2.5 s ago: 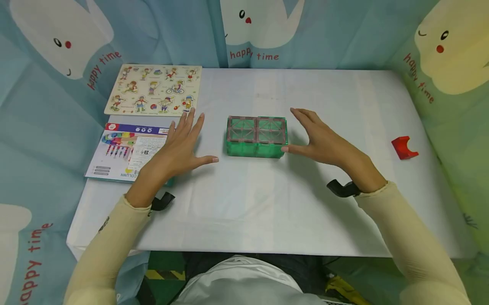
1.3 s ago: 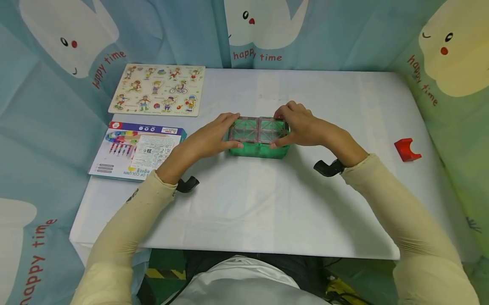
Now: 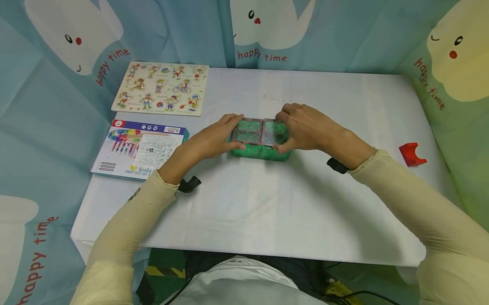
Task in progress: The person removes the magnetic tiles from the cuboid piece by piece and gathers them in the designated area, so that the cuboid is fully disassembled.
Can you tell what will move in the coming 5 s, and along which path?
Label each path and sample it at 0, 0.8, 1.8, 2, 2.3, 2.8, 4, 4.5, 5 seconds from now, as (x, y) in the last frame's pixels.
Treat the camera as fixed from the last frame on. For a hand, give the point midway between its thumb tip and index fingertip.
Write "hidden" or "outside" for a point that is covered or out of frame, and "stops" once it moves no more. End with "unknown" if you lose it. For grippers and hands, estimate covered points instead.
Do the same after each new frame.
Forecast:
pink square magnetic tile: (276, 133) (332, 115) (360, 125) (363, 123) (363, 124) (366, 128) stops
green square magnetic tile: (291, 140) (291, 140) (291, 140) (291, 140) (291, 140) (291, 140) (328, 117) (333, 119) (332, 122)
right hand: (287, 134) (341, 115) (373, 127) (373, 124) (345, 123) (299, 133) (346, 107) (352, 112) (349, 112)

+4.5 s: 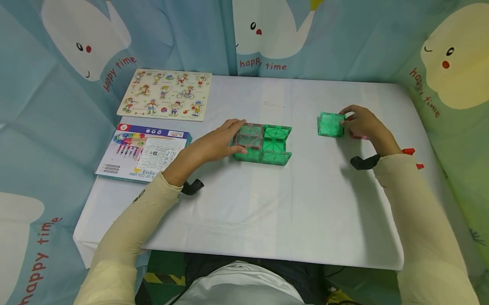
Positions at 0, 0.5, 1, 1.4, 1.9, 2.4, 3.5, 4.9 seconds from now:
green square magnetic tile: (277, 158) (277, 158) (277, 158) (276, 158) (275, 160) (284, 145) (299, 121) (299, 122)
right hand: (350, 118) (347, 118) (304, 140) (293, 158) (291, 163) (305, 145) (313, 111) (292, 133)

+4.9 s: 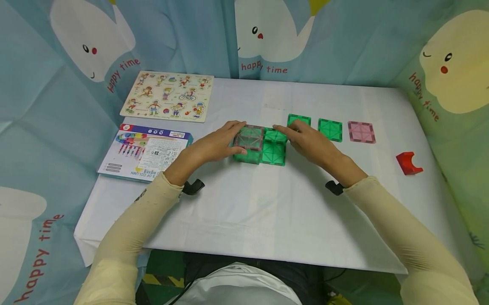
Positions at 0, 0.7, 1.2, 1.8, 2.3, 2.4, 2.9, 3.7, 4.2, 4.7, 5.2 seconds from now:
green square magnetic tile: (276, 136) (276, 136) (297, 123) (307, 149) (302, 152) (301, 152) hidden hidden (302, 153) stops
green square magnetic tile: (274, 153) (274, 153) (274, 153) (274, 153) (274, 153) (274, 153) (272, 153) (274, 150) (285, 143) (331, 142) (338, 158)
right hand: (291, 135) (292, 135) (316, 119) (322, 140) (315, 144) (315, 144) (284, 154) (285, 147) (304, 137) (354, 129) (357, 147)

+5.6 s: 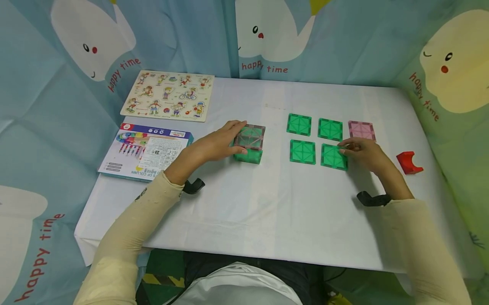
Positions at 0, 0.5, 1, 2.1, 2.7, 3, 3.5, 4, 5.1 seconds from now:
pink square magnetic tile: (250, 136) (250, 136) (250, 136) (249, 138) (249, 137) (250, 135) (306, 128) (372, 147) (369, 162)
right hand: (349, 148) (345, 141) (298, 125) (264, 130) (263, 130) (268, 126) (326, 119) (389, 138) (372, 139)

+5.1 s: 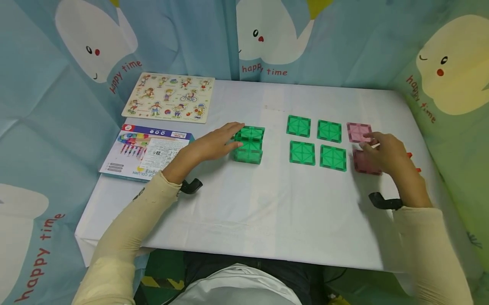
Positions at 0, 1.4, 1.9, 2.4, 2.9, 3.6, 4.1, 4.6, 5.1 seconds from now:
green square magnetic tile: (248, 157) (254, 164) (298, 170) (297, 180) stops
green square magnetic tile: (251, 134) (251, 134) (251, 134) (251, 134) (251, 134) (249, 135) (256, 132) (301, 126) (338, 171)
right hand: (370, 140) (269, 163) (314, 162) (313, 172) (297, 154) (265, 134) (269, 133) (317, 123) (357, 163)

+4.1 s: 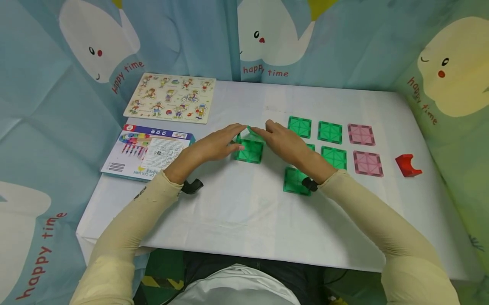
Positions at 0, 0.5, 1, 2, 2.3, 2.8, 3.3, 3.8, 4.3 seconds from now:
green square magnetic tile: (256, 132) (301, 127) (338, 171) (334, 192) (338, 190) stops
green square magnetic tile: (249, 152) (249, 152) (249, 152) (249, 152) (249, 152) (249, 152) (248, 151) (258, 152) (305, 154)
right hand: (269, 133) (317, 124) (358, 164) (348, 181) (328, 164) (272, 153) (262, 152) (272, 151) (320, 157)

